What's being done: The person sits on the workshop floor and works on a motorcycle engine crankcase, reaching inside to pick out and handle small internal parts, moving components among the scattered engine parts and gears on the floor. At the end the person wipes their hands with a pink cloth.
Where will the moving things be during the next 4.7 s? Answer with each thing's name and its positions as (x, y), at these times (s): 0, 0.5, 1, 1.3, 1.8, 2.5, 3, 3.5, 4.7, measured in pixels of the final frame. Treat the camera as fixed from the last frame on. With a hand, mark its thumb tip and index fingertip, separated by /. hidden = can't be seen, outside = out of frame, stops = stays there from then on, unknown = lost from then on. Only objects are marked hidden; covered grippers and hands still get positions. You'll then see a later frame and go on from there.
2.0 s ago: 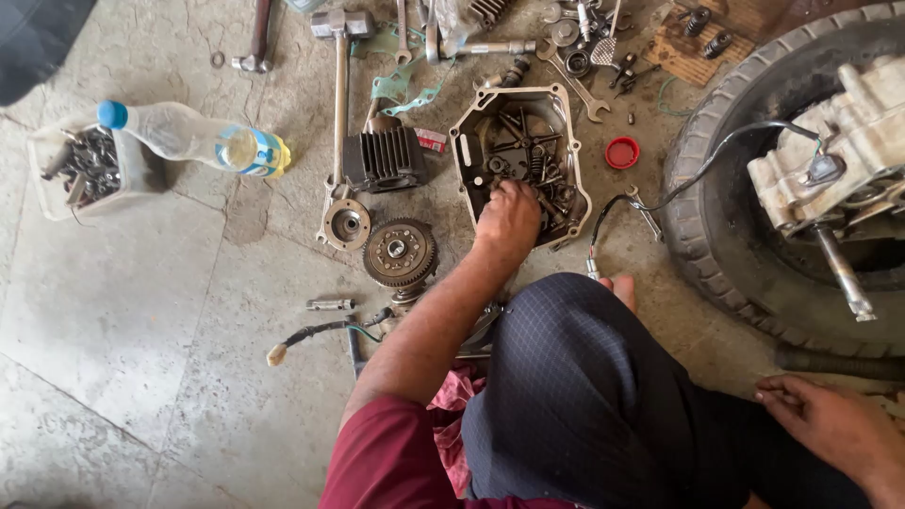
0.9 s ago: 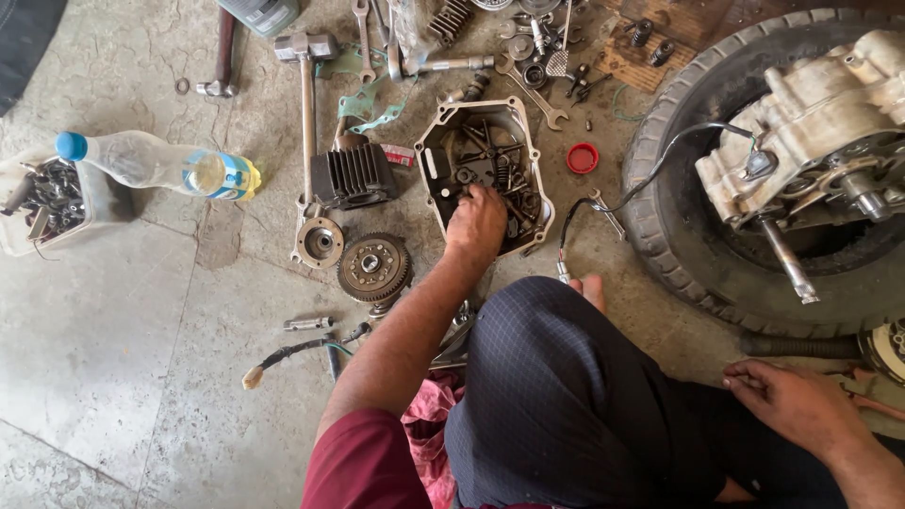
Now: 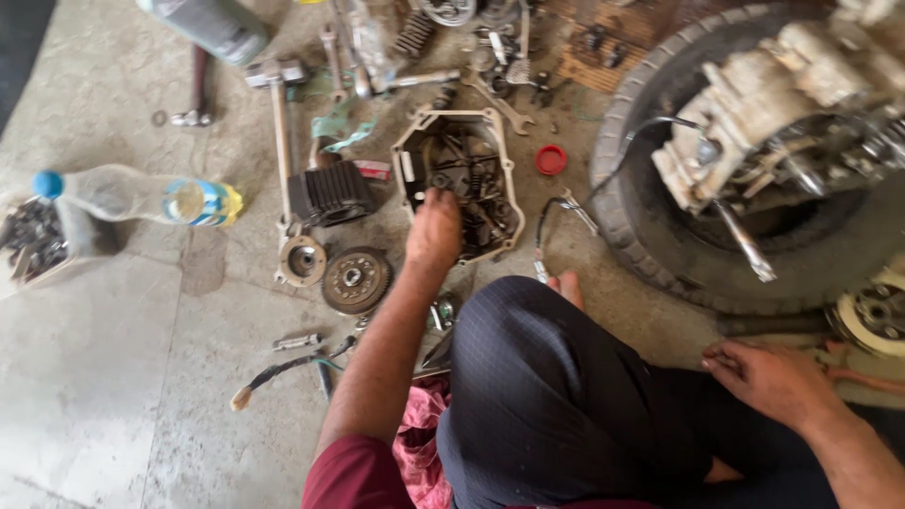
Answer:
bunch of dark coil springs: hidden (441, 179) (669, 279) (675, 312) (712, 296) (685, 276) (691, 293) (715, 325) (694, 314)
left hand: (445, 222)/(449, 206) (463, 185)/(453, 162) (685, 297)/(688, 261) (691, 326)/(688, 296) (727, 311)/(719, 282) (697, 296)/(694, 274) (690, 306)/(697, 285) (677, 302)/(678, 288) (636, 303)/(658, 294)
right hand: (708, 368)/(711, 358) (704, 362)/(707, 350) (713, 370)/(716, 356) (726, 385)/(721, 337) (744, 344)/(737, 312) (700, 328)/(696, 316) (706, 338)/(712, 299) (729, 338)/(728, 317) (691, 331)/(709, 313)

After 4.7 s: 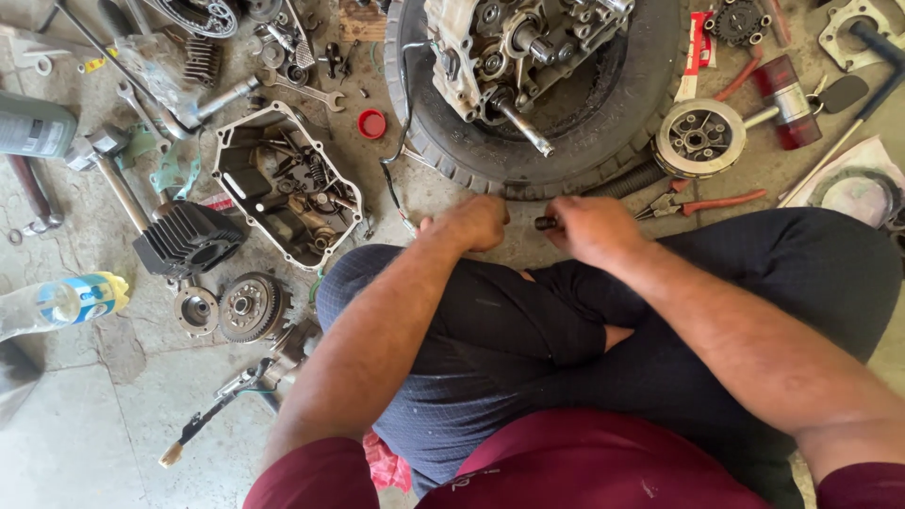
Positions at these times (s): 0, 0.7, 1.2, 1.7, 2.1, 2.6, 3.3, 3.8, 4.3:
bunch of dark coil springs: (547, 223) (541, 234) (536, 242) stops
left hand: (486, 233)/(510, 219) (479, 236)/(486, 232) (467, 228)/(470, 228) (476, 242)/(481, 237) (480, 234)/(485, 224) (482, 222)/(482, 217) (249, 225)/(249, 215) (282, 232)/(290, 218) (287, 210)/(271, 192)
right hand: (550, 239)/(561, 217) (547, 246)/(562, 232) outside (547, 444)/(633, 484) (616, 353)/(611, 333) (590, 278)/(586, 266) (577, 259)/(578, 248) (608, 256)/(608, 247) (608, 261)/(608, 252)

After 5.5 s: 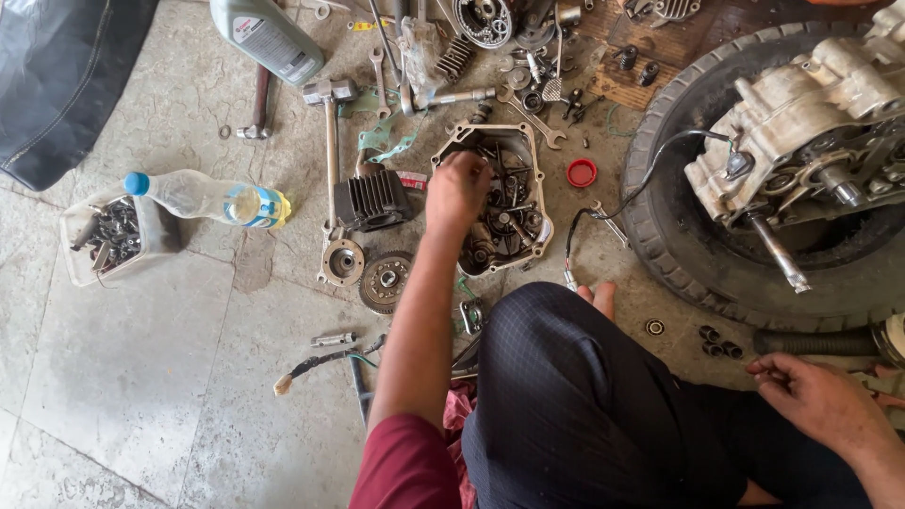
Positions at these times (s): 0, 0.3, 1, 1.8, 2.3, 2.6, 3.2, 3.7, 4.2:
single coil spring: (484, 173) (587, 261) (575, 272) stops
left hand: (487, 170)/(483, 170) (586, 255)/(594, 249) (542, 223)/(553, 215) (486, 219)/(496, 205) (451, 215)/(452, 207) (455, 249)/(421, 225) (486, 276)/(457, 257) (438, 292)/(399, 262) (427, 315)/(382, 290)

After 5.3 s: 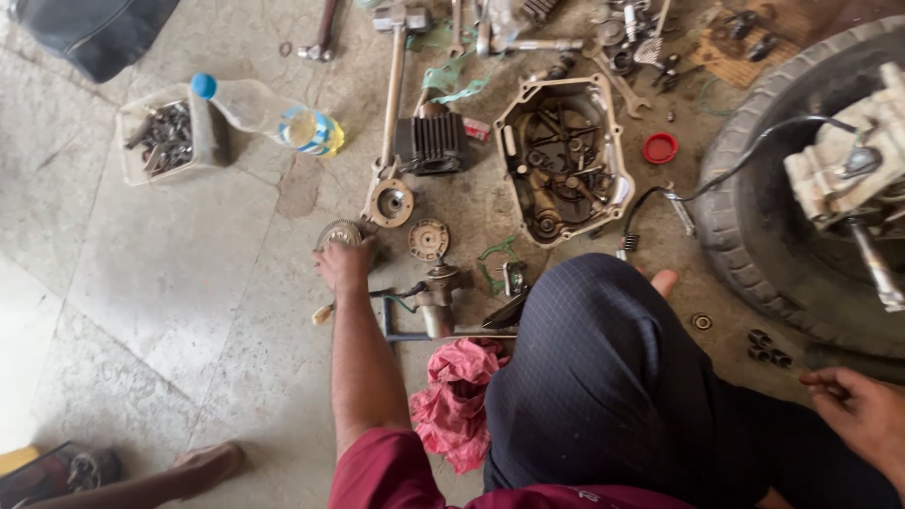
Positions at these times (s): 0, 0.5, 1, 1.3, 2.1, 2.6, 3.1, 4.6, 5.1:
round toothed clutch gear: (341, 243) (360, 234) stops
left hand: (375, 239)/(335, 248) (397, 204)/(353, 186) (554, 151)/(555, 151) (559, 155)/(551, 156) (550, 151)/(545, 154) (551, 131)/(552, 134) (548, 138)/(550, 142) (570, 131)/(579, 123) (559, 138)/(569, 132)

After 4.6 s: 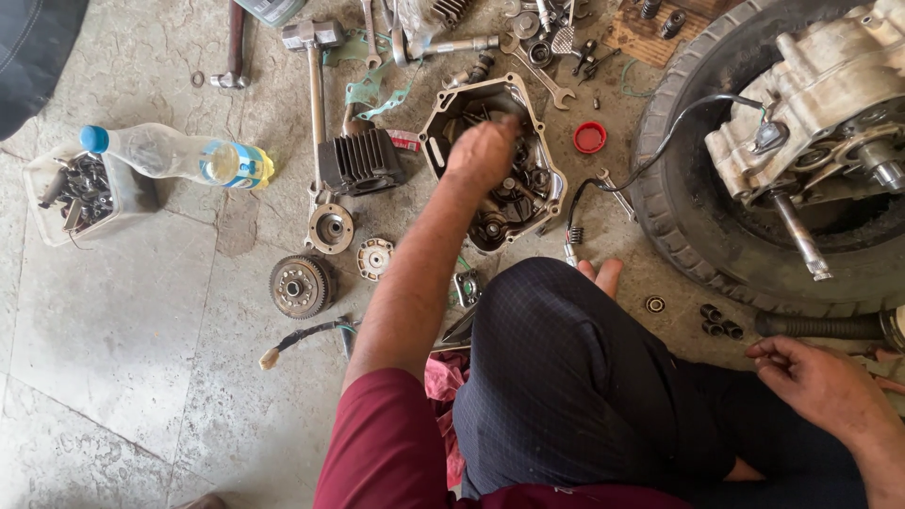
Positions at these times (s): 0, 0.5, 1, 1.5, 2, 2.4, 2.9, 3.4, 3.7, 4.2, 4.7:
left hand: (497, 140)/(506, 130) (485, 150)/(495, 142) (514, 166)/(508, 158) (468, 212)/(420, 181) (473, 234)/(454, 211) (428, 212)/(418, 174) (411, 154)/(409, 111) (416, 150)/(415, 119) (418, 155)/(415, 122) stops

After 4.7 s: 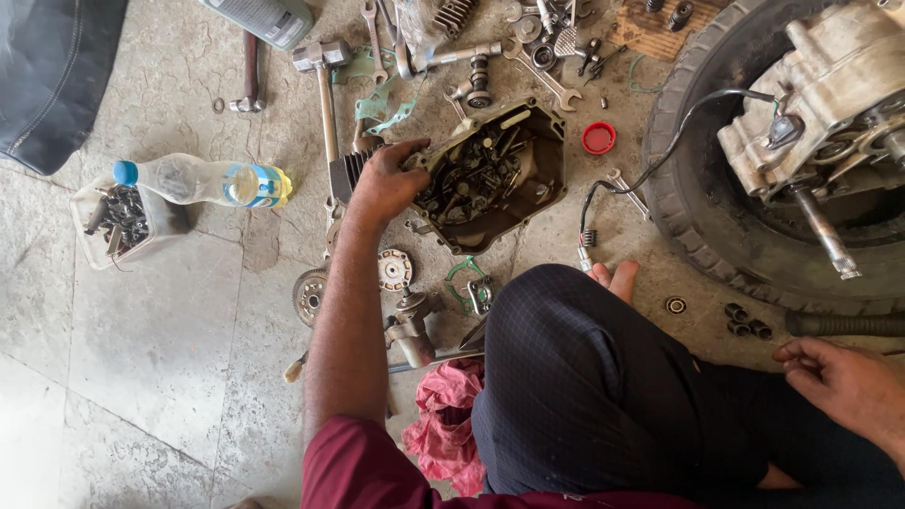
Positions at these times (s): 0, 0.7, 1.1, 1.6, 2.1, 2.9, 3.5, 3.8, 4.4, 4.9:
metal crankcase cover: (488, 177) (489, 188) (490, 187) (505, 173) (513, 155) (506, 155) (503, 149) (499, 148) (495, 163) (490, 161)
left hand: (420, 179)/(424, 139) (421, 211)/(423, 168) (416, 217)/(416, 173) (426, 204)/(444, 170) (445, 183)/(462, 158) (431, 190)/(435, 151) (440, 204)/(436, 163) (446, 217)/(432, 178) (477, 239)/(451, 214) (479, 233)/(462, 212)
right hand: (787, 375)/(786, 361) (790, 373)/(790, 361) (789, 373)/(789, 360) (793, 379)/(793, 366) (795, 379)/(793, 366) (795, 373)/(794, 360) (791, 362)/(789, 350) (794, 361)/(792, 349) (787, 359)/(784, 345) (786, 353)/(785, 341)

